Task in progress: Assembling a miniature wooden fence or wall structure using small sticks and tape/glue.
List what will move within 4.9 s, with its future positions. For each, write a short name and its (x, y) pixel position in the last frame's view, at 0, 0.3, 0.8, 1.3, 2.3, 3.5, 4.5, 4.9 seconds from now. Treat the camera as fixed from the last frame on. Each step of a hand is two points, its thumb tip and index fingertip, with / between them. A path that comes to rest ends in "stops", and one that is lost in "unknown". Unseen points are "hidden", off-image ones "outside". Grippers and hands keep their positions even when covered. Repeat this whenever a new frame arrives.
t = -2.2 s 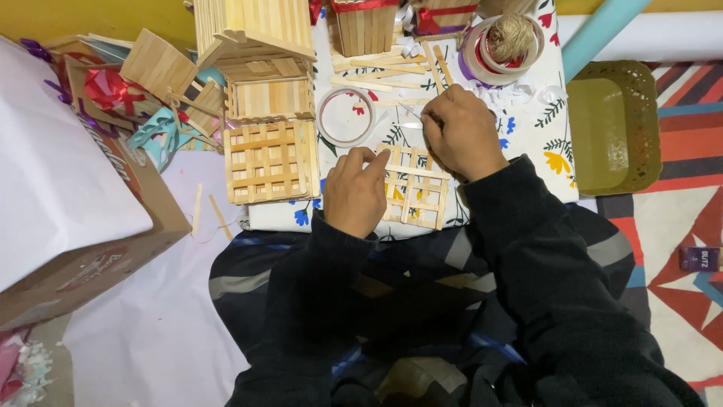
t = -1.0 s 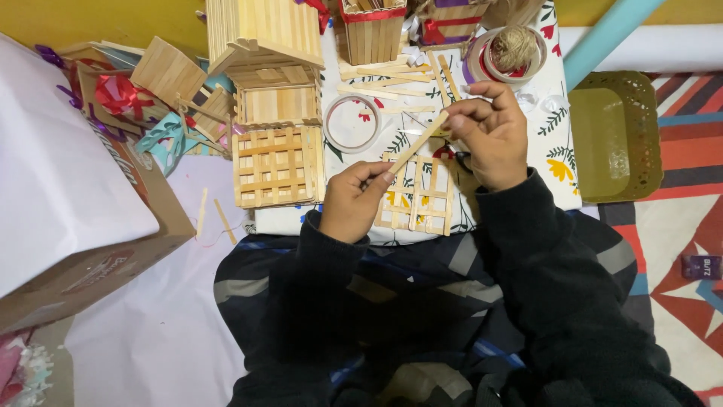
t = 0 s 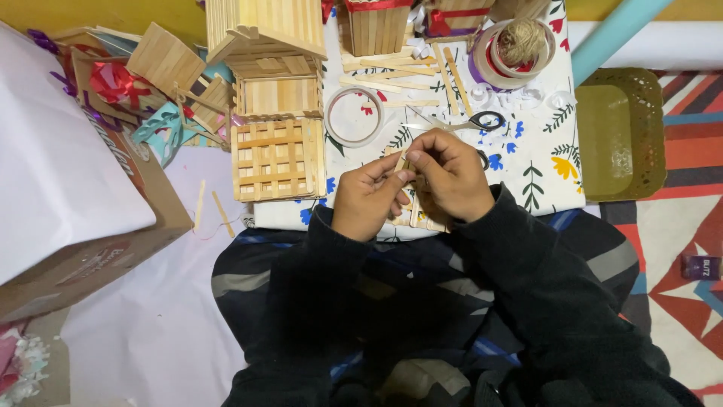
wooden craft stick with taped tip: (406, 165) (403, 165) (402, 166) (403, 167) (411, 163) (381, 162) (386, 170) (387, 170)
left hand: (401, 175)/(404, 154) (403, 175)/(405, 154) (402, 177)/(403, 156) (401, 178)/(405, 156) (397, 180)/(399, 184) (380, 159)/(374, 144) (385, 164)/(380, 149) (388, 164)/(382, 149)
right hand: (411, 153)/(410, 158) (407, 156)/(408, 161) (407, 156)/(407, 161) (405, 160)/(406, 158) (431, 149)/(422, 123) (435, 114)/(428, 106) (435, 128)/(429, 119) (436, 130)/(426, 124)

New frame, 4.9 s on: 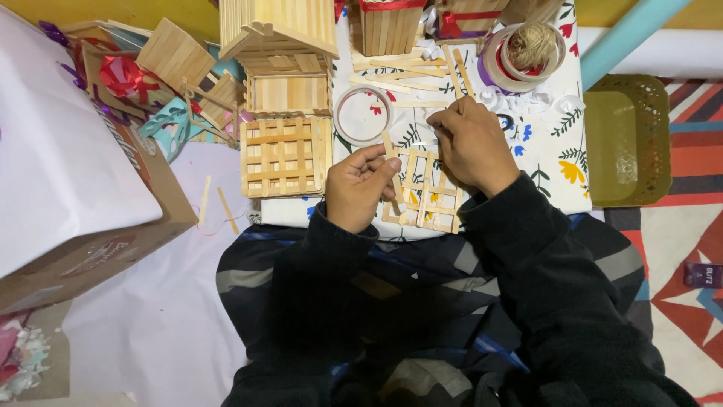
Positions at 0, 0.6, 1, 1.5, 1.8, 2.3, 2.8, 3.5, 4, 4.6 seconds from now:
wooden craft stick with taped tip: (393, 170) (395, 173) (398, 161) (404, 162) (374, 158) (364, 163) (360, 161) (355, 157) (370, 161) (368, 159)
small piece of white tape: hidden hidden hidden (417, 143) (421, 149) (405, 163) (398, 170) hidden hidden hidden
left hand: (395, 163)/(389, 149) (395, 166)/(391, 149) (396, 171)/(397, 150) (401, 176)/(403, 156) (389, 162)/(389, 141) (399, 166)/(386, 137) (389, 163)/(368, 142) (385, 160)/(361, 140) (401, 168)/(379, 145) (380, 158)/(379, 146)
right hand: (443, 130)/(433, 125) (445, 119)/(440, 122) (442, 128)/(430, 124) (422, 153)/(429, 131) (427, 147)/(437, 116) (411, 167)/(415, 125) (408, 180)/(419, 105) (431, 156)/(430, 110) (451, 135)/(447, 124) (413, 173)/(418, 177)

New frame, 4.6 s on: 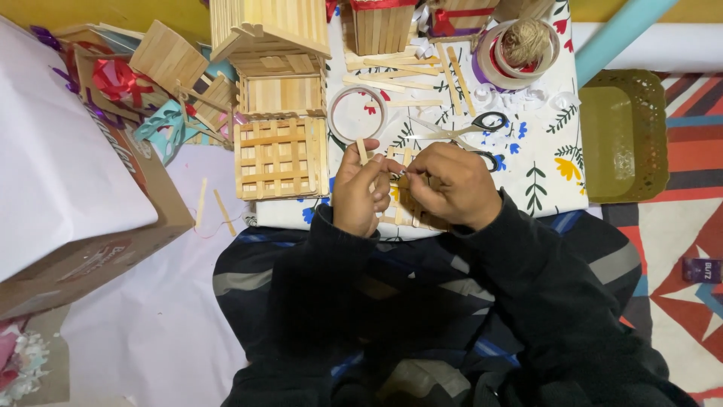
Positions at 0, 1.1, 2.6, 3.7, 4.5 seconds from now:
wooden craft stick with taped tip: (364, 158) (407, 161) (415, 165) (410, 142) (411, 148)
left hand: (376, 156)/(375, 144) (401, 166)/(408, 154) (407, 174)/(411, 169) (381, 165)/(377, 142) (381, 163)/(378, 148)
right hand: (409, 172)/(413, 175) (420, 152)/(419, 158) (430, 143)/(418, 149) (452, 129)/(458, 128) (444, 144)/(451, 134)

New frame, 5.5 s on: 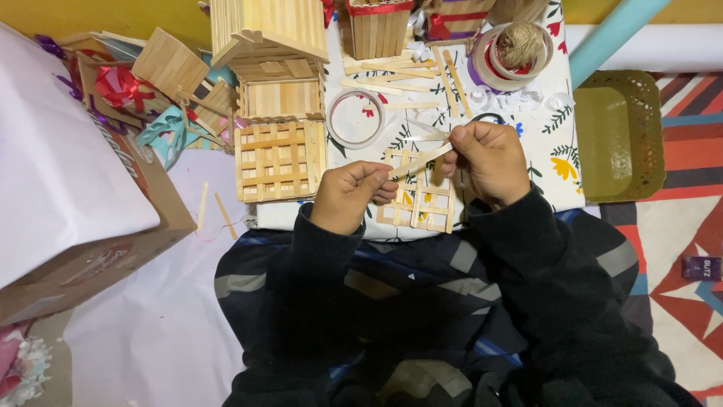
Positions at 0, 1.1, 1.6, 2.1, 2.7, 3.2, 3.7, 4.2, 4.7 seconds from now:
wooden craft stick with taped tip: (420, 161) (409, 171) (406, 170) (457, 92) (442, 73) hidden hidden hidden hidden
left hand: (382, 174)/(390, 171) (403, 182)/(407, 169) (394, 182)/(392, 165) (364, 157)/(358, 147) (370, 159)/(369, 152) (370, 161)/(368, 152) (382, 169)/(381, 158) stops
right hand: (455, 126)/(452, 144) (415, 164)/(408, 161) (415, 169)/(412, 164) (482, 118)/(481, 110) (451, 101)/(444, 96) (413, 89)/(409, 85) (445, 81)/(438, 82) (422, 81)/(419, 76) (415, 79)/(408, 72)

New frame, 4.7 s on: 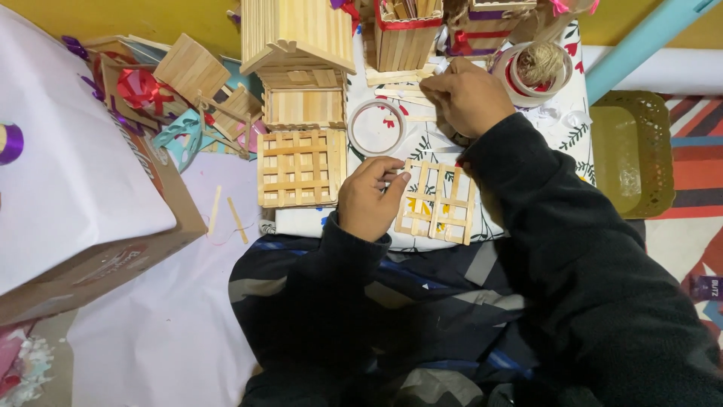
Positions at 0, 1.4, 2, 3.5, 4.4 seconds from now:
plain wooden craft stick: hidden (414, 125) (414, 125) hidden (398, 159)
left hand: (402, 179)/(402, 168) (405, 180)/(404, 169) (405, 180)/(404, 169) (399, 178)/(391, 163) (389, 160)/(392, 149)
right hand: (435, 92)/(427, 86) (475, 78)/(465, 71) (466, 101)/(473, 93) (456, 110)/(465, 111) (445, 164)/(432, 160)

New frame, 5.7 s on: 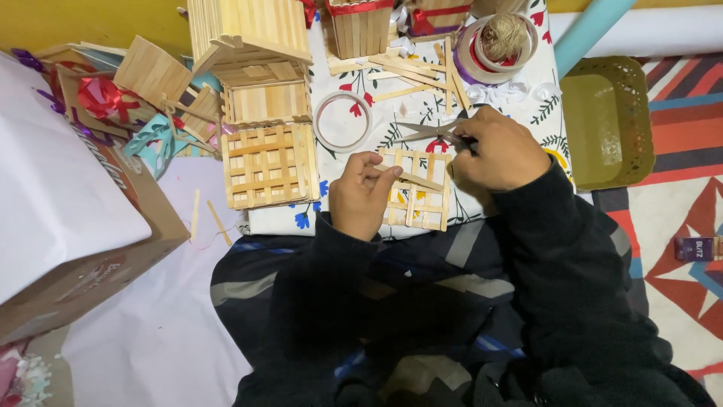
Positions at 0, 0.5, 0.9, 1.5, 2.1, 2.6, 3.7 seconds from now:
black-handled scissors: (443, 132) (439, 112) (393, 146) (392, 154) (405, 141) (431, 117) (480, 100)
thin roll of white tape: (342, 121) (342, 121) (342, 121) (342, 121) (347, 124) (358, 115) (404, 111)
left hand: (397, 170)/(381, 163) (394, 162)/(368, 137) (410, 176)/(407, 155) (411, 178)/(402, 158) (357, 153)/(361, 135) (380, 148)/(368, 109) (419, 148)/(425, 129)
right hand: (462, 157)/(458, 138) (481, 123)/(456, 117) (432, 142)/(421, 134) (405, 174)/(399, 128) (431, 173)/(423, 135) (444, 157)/(440, 120) (444, 141)/(459, 111)

